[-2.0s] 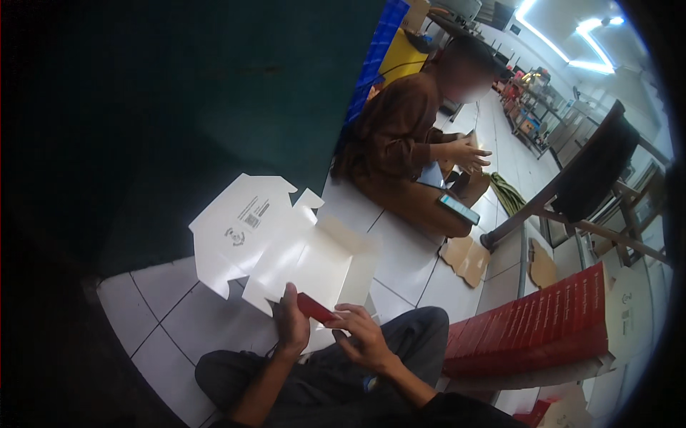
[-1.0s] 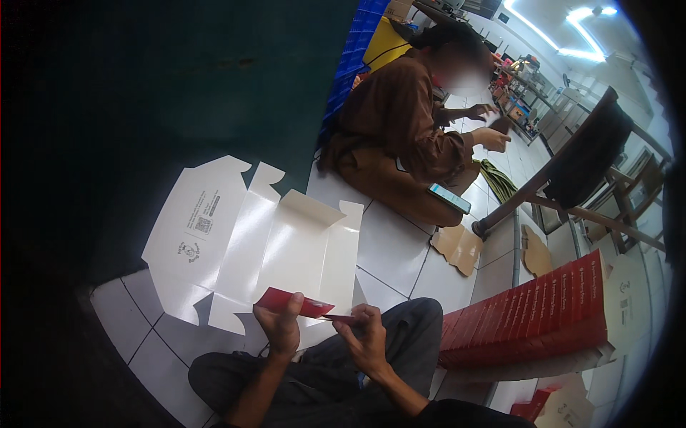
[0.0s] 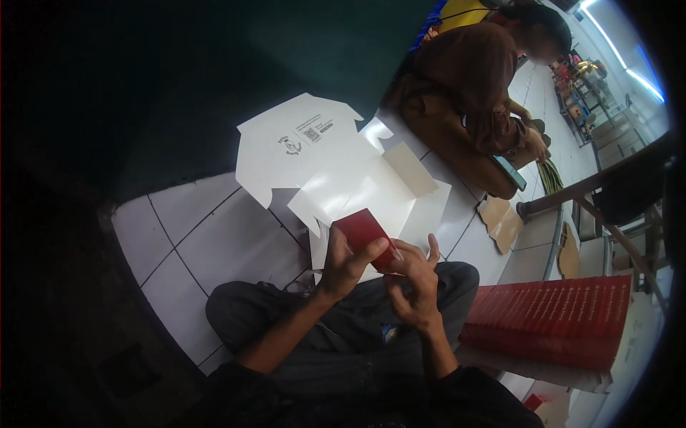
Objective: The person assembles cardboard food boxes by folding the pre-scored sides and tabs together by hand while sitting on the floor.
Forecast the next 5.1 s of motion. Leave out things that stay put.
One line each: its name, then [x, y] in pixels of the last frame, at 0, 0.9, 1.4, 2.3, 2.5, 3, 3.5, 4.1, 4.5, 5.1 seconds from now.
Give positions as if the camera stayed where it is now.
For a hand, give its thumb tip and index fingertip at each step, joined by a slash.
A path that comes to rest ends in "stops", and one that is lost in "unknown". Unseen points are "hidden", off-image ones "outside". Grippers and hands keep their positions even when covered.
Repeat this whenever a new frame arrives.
red and white cardboard food box: [345, 186] [340, 186] [333, 181] [357, 178] [337, 187] [337, 182] [343, 184] [344, 180] [341, 178] [436, 240]
left hand: [380, 236]/[374, 232] [380, 234]/[375, 233] [372, 221]/[359, 213] [383, 217]/[356, 196] [368, 216]/[354, 199] [376, 231]/[369, 218] [379, 233]/[369, 212] [388, 241]/[375, 226] [375, 237]/[343, 188] [338, 221]/[374, 193]
right hand: [388, 280]/[386, 270] [403, 252]/[408, 245] [439, 229]/[434, 222] [452, 274]/[459, 255] [405, 280]/[419, 257] [419, 260]/[427, 254] [415, 256]/[423, 251] [401, 258]/[410, 252] [443, 251]/[448, 230] [440, 309]/[439, 296]

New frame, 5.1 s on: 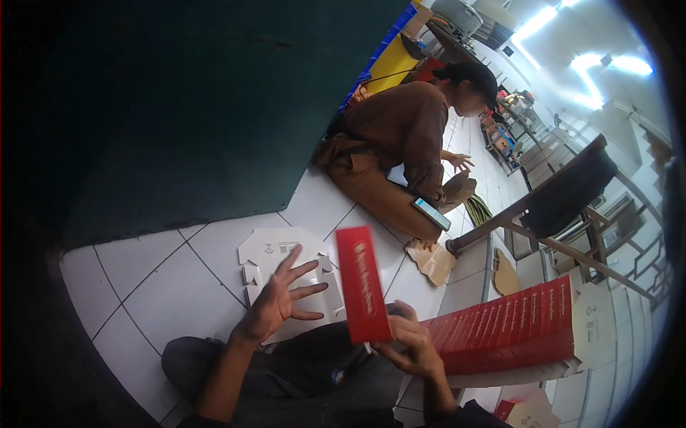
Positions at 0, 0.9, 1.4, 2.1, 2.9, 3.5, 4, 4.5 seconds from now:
red and white cardboard food box: [362, 285] [297, 303] [303, 301] [286, 284] [289, 284] [292, 274] [311, 283] [331, 289]
left hand: [271, 275]/[301, 249] [259, 282]/[271, 271] [275, 283]/[282, 273] [249, 282]/[259, 263] [265, 281]/[269, 265] [301, 293]/[266, 243] [304, 298]/[272, 247] [303, 309]/[273, 256]
right hand: [377, 344]/[373, 332] [293, 306]/[279, 299] [309, 301]/[292, 293] [294, 298]/[282, 284] [293, 299]/[282, 287] [325, 273]/[306, 267] [304, 273]/[301, 254] [309, 294]/[313, 281]

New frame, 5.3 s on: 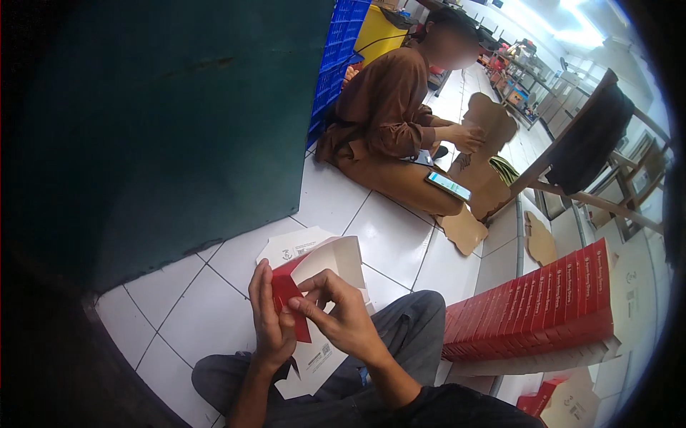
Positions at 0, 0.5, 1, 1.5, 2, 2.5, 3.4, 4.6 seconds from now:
red and white cardboard food box: [317, 302] [292, 290] [304, 259] [308, 257] [290, 265] [275, 269] [335, 237] [326, 238]
left hand: [288, 305]/[266, 266] [259, 307]/[238, 267] [222, 271]/[252, 256] [228, 270]/[250, 261] [235, 272]/[255, 263] [233, 272]/[257, 263] [273, 294]/[271, 258] [312, 299]/[260, 267]
right hand: [295, 303]/[304, 293] [283, 314]/[278, 294] [307, 324]/[281, 318] [401, 253]/[430, 230] [350, 320]/[347, 301] [356, 335]/[345, 288] [356, 286]/[370, 261] [330, 292]/[325, 280]

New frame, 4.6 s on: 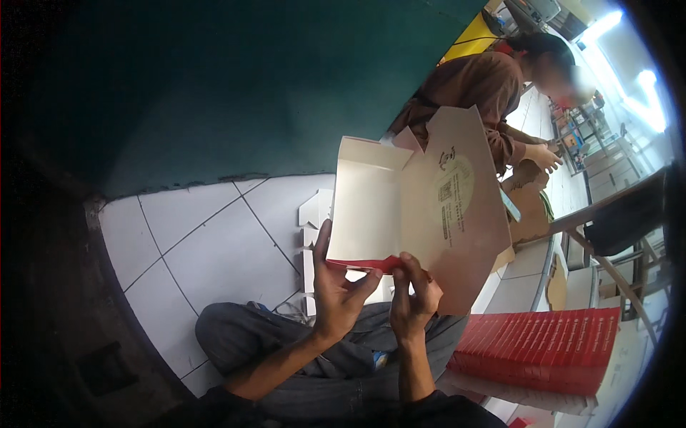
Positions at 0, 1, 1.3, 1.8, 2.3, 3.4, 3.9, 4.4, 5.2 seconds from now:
red and white cardboard food box: [416, 212] [387, 249] [387, 248] [419, 224] [421, 258] [411, 242] [408, 254] [386, 286] [399, 306]
left hand: [380, 272]/[330, 220] [299, 226]/[333, 223] [304, 229]/[332, 225] [367, 268]/[332, 208] [392, 323]/[395, 281] [395, 279]/[380, 225] [391, 286]/[371, 225] [350, 319]/[326, 269] [381, 340]/[350, 294]
right hand: [396, 268]/[399, 255] [384, 326]/[399, 308] [390, 322]/[403, 307] [429, 280]/[429, 272] [507, 281]/[461, 251] [408, 268]/[410, 246] [412, 263]/[408, 244] [368, 309]/[368, 291] [377, 329]/[372, 306]

